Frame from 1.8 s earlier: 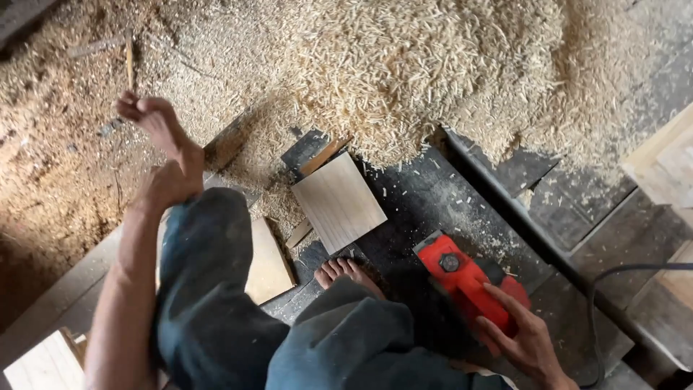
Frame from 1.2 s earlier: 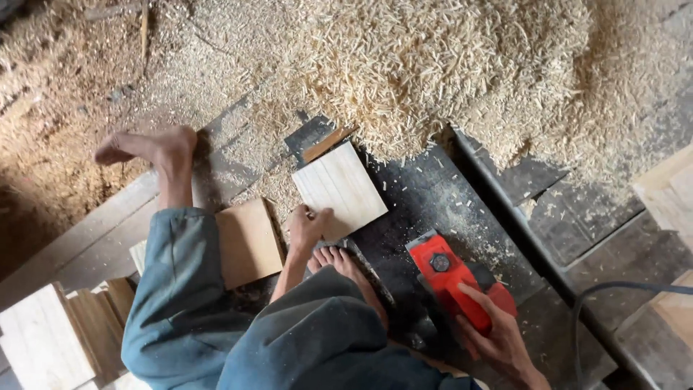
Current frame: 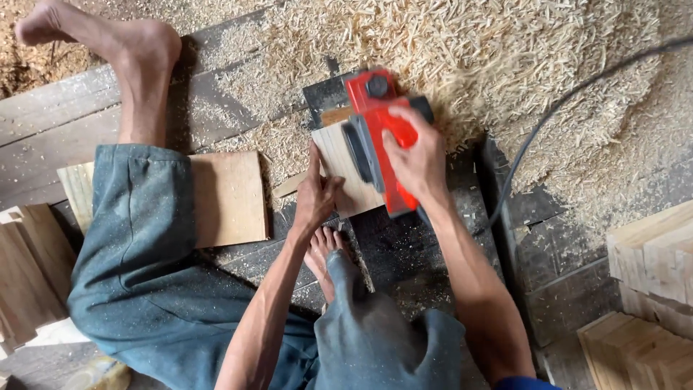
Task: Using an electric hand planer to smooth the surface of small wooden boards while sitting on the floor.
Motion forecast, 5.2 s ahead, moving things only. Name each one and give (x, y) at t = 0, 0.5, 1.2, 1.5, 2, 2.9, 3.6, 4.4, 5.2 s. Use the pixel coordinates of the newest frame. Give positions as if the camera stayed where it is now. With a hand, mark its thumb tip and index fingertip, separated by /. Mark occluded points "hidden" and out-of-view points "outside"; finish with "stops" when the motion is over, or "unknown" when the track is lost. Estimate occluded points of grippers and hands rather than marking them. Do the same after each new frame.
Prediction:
red electric hand planer: (384, 141) (395, 233) (348, 113) (371, 217) (348, 229) (419, 275) (446, 304) (447, 306) (441, 304)
small square wooden board: (344, 171) (354, 160) (342, 183) (337, 144) (343, 155) (343, 183) (350, 189) (341, 182) (336, 159)
left hand: (344, 175)/(314, 145) (341, 172)/(310, 138) (337, 193)/(324, 164) (317, 161)/(329, 136) (326, 156)/(328, 119) (346, 196)/(336, 198) (390, 210)/(346, 171) (325, 163)/(298, 139) (310, 155)/(306, 144)
right hand: (382, 135)/(386, 113) (391, 241)/(402, 218) (352, 99)/(351, 76) (379, 220)/(385, 199) (352, 239)/(348, 217) (430, 293)/(444, 265) (454, 323)/(466, 299) (456, 323)/(466, 300) (448, 320)/(460, 296)

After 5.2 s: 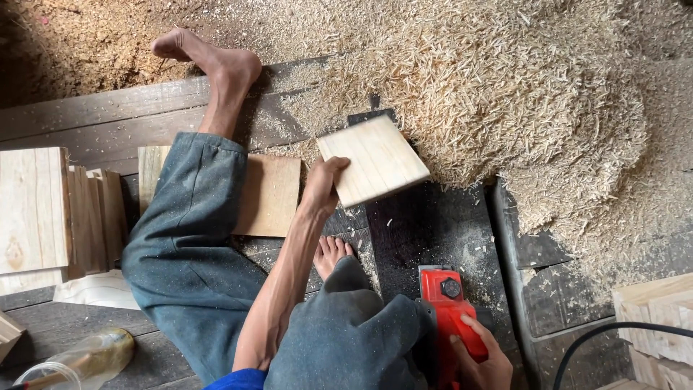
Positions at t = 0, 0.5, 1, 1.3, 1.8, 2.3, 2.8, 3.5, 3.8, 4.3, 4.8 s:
red electric hand planer: (447, 323) (448, 323) (446, 322) (443, 318) (446, 326) (454, 322) (428, 260) (404, 137) (407, 234) (387, 195) (388, 193)
small square wooden board: (374, 160) (403, 183) (380, 207) (380, 191) (389, 221) (385, 199) (383, 182) (375, 185) (372, 171) (355, 173) (361, 165)
left hand: (348, 162)/(345, 156) (352, 208)/(383, 184) (347, 206)/(375, 200) (353, 199)/(346, 180) (371, 196)/(399, 189) (403, 246)/(406, 202) (359, 182)/(339, 160) (360, 179)/(344, 158) (358, 179)/(339, 153) (348, 179)/(343, 155) (355, 175)/(348, 151)
right hand: (453, 339)/(466, 318) (453, 338)/(464, 317) (451, 334)/(460, 313) (446, 332)/(455, 309) (452, 341)/(462, 319) (459, 336)/(469, 319) (427, 271)/(433, 251) (413, 125)/(414, 108) (410, 238)/(416, 221) (390, 200)/(391, 181) (393, 192)/(399, 170)

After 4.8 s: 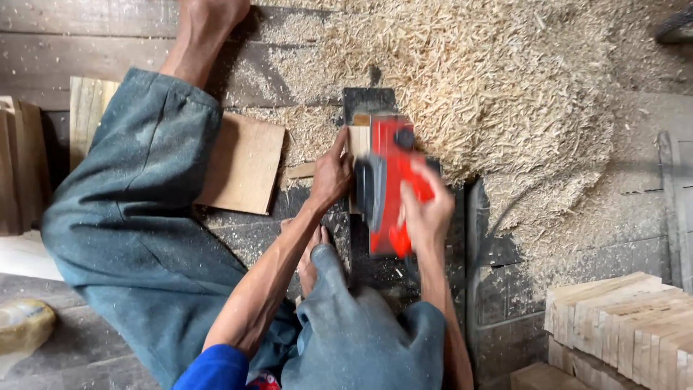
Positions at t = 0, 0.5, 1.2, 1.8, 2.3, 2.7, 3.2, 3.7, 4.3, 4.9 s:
red electric hand planer: (394, 184) (370, 222) (401, 229) (423, 219) (425, 130) (409, 240) (402, 176) (399, 209) (370, 193) (416, 237)
small square wooden board: (361, 146) (379, 151) (376, 155) (384, 161) (394, 171) (390, 159) (368, 156) (374, 148) (397, 148) (374, 166)
left hand: (351, 155)/(347, 127) (327, 150)/(320, 122) (354, 178)/(343, 151) (360, 184)/(351, 157) (366, 181)/(354, 154) (362, 182)/(350, 149) (355, 179)/(351, 154) (356, 177)/(348, 146) (318, 185)/(315, 164) (367, 183)/(339, 162)
right hand: (400, 185)/(409, 162) (370, 232)/(376, 212) (409, 234)/(417, 213) (424, 226)/(429, 208) (433, 120)/(437, 99) (408, 248)/(416, 229) (406, 177)/(409, 157) (402, 211)/(408, 192) (372, 196)/(376, 174) (426, 241)/(437, 218)

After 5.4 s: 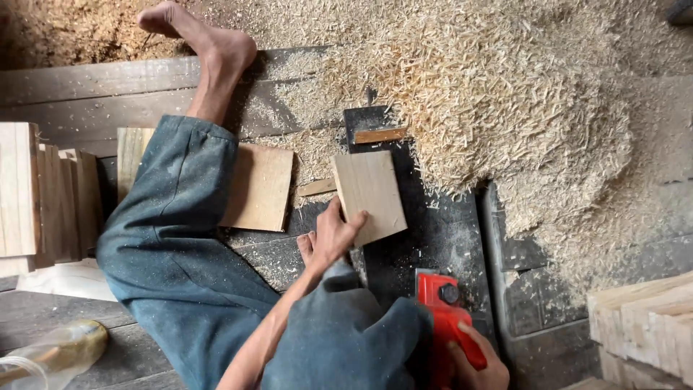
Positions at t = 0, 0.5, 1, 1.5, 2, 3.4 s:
red electric hand planer: (444, 325) (448, 317) (474, 307) (437, 244) (407, 105) (439, 316)
small square wooden board: (369, 195) (394, 160) (395, 167) (389, 149) (391, 185) (391, 128)
left hand: (364, 210)/(350, 205) (410, 183)/(379, 152) (242, 49)/(185, 9) (332, 161)/(305, 124) (400, 228)/(387, 180) (406, 169)/(383, 118)
right hand: (453, 340)/(461, 322) (459, 336)/(467, 316) (482, 332)/(490, 304) (451, 264)/(452, 236) (426, 85)/(422, 61) (441, 337)/(451, 317)

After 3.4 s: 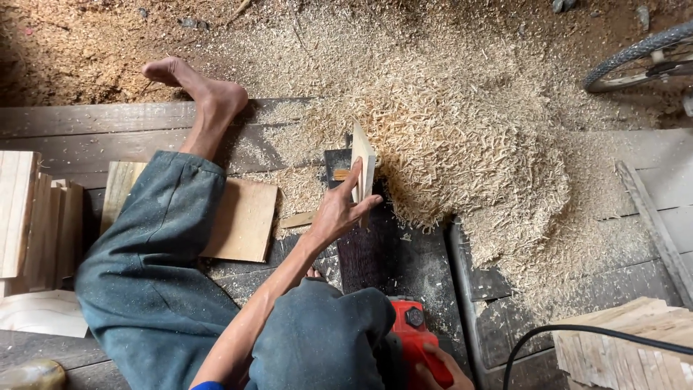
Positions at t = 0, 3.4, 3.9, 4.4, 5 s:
red electric hand planer: (415, 344) hidden (412, 358) (410, 354) (407, 315)
small square wooden board: hidden (287, 162) (372, 234) (359, 211) (368, 209)
left hand: (378, 200)/(357, 157) (260, 146)/(257, 150) (345, 251)/(371, 247) (396, 265)/(387, 209) (374, 254)/(392, 221)

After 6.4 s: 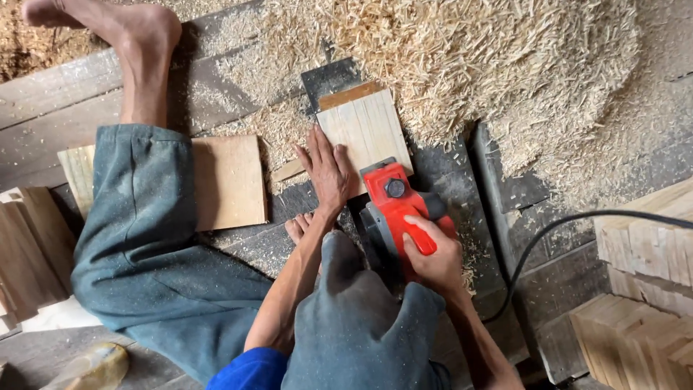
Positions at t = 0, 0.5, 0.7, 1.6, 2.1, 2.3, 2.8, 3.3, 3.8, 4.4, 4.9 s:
red electric hand planer: (403, 220) (360, 99) (369, 137) (324, 114) (415, 231) (414, 212) (387, 106) (393, 221) (364, 154) (373, 218) (328, 155)
small square wooden board: (364, 139) (353, 164) (341, 160) (344, 181) (361, 146) (359, 143) (352, 154) (366, 141) (331, 157) (351, 140) (347, 119)
left hand: (340, 148)/(318, 127) (337, 164)/(323, 142) (338, 158)/(322, 132) (301, 188)/(299, 172) (344, 188)/(325, 160) (346, 188)/(329, 160) (347, 186)/(329, 160) (340, 141)/(360, 119) (297, 158)/(305, 112) (315, 141)/(339, 116) (280, 168)/(274, 134)
right hand: (399, 233)/(402, 211) (361, 86)/(357, 67) (372, 134)/(371, 113) (328, 104)/(320, 85) (417, 241)/(419, 222) (413, 219)/(413, 200) (392, 94)/(388, 72) (392, 234)/(392, 214) (367, 154)/(361, 134) (377, 235)/(380, 216) (330, 157)/(321, 133)

